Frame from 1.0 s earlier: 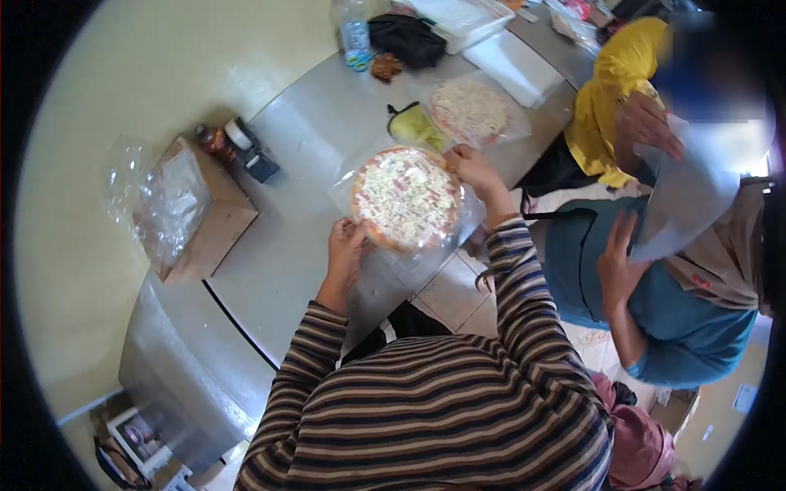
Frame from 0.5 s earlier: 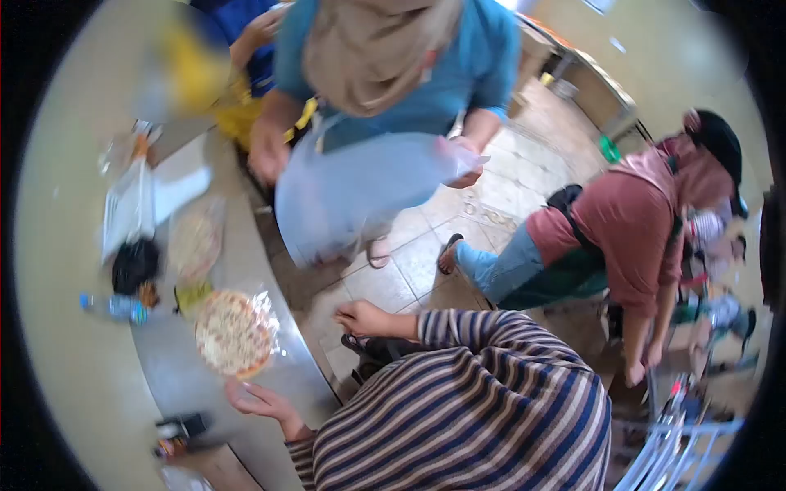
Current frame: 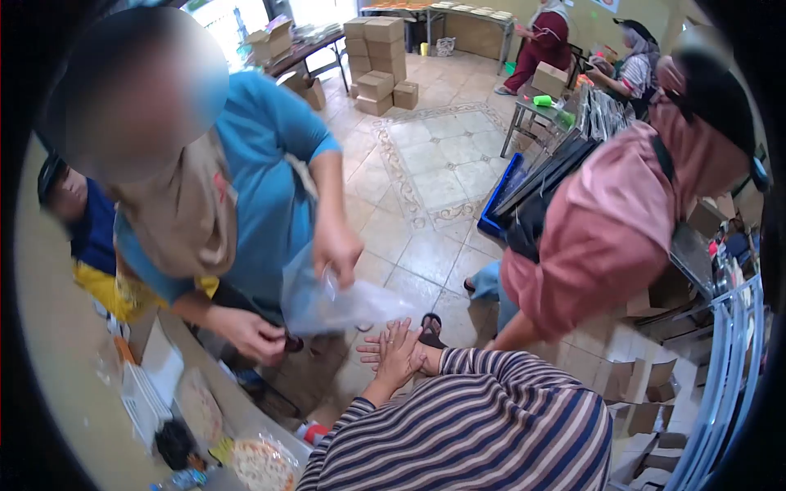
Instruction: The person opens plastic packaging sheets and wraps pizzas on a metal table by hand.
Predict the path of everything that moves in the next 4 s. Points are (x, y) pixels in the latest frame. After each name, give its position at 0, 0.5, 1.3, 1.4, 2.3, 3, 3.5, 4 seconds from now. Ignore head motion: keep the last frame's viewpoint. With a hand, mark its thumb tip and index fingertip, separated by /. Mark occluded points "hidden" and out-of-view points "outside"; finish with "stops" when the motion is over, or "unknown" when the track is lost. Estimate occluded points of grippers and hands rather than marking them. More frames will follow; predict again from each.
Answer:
left hand: (425, 355)/(415, 333) (356, 215)/(375, 216) (450, 52)/(453, 56) (469, 44)/(470, 45) outside outside (447, 27)/(446, 30) outside
right hand: (398, 335)/(386, 341) (367, 230)/(365, 226) (442, 45)/(445, 46) (466, 44)/(467, 45) (542, 4)/(547, 4) (504, 0)/outside (475, 21)/(475, 23) outside

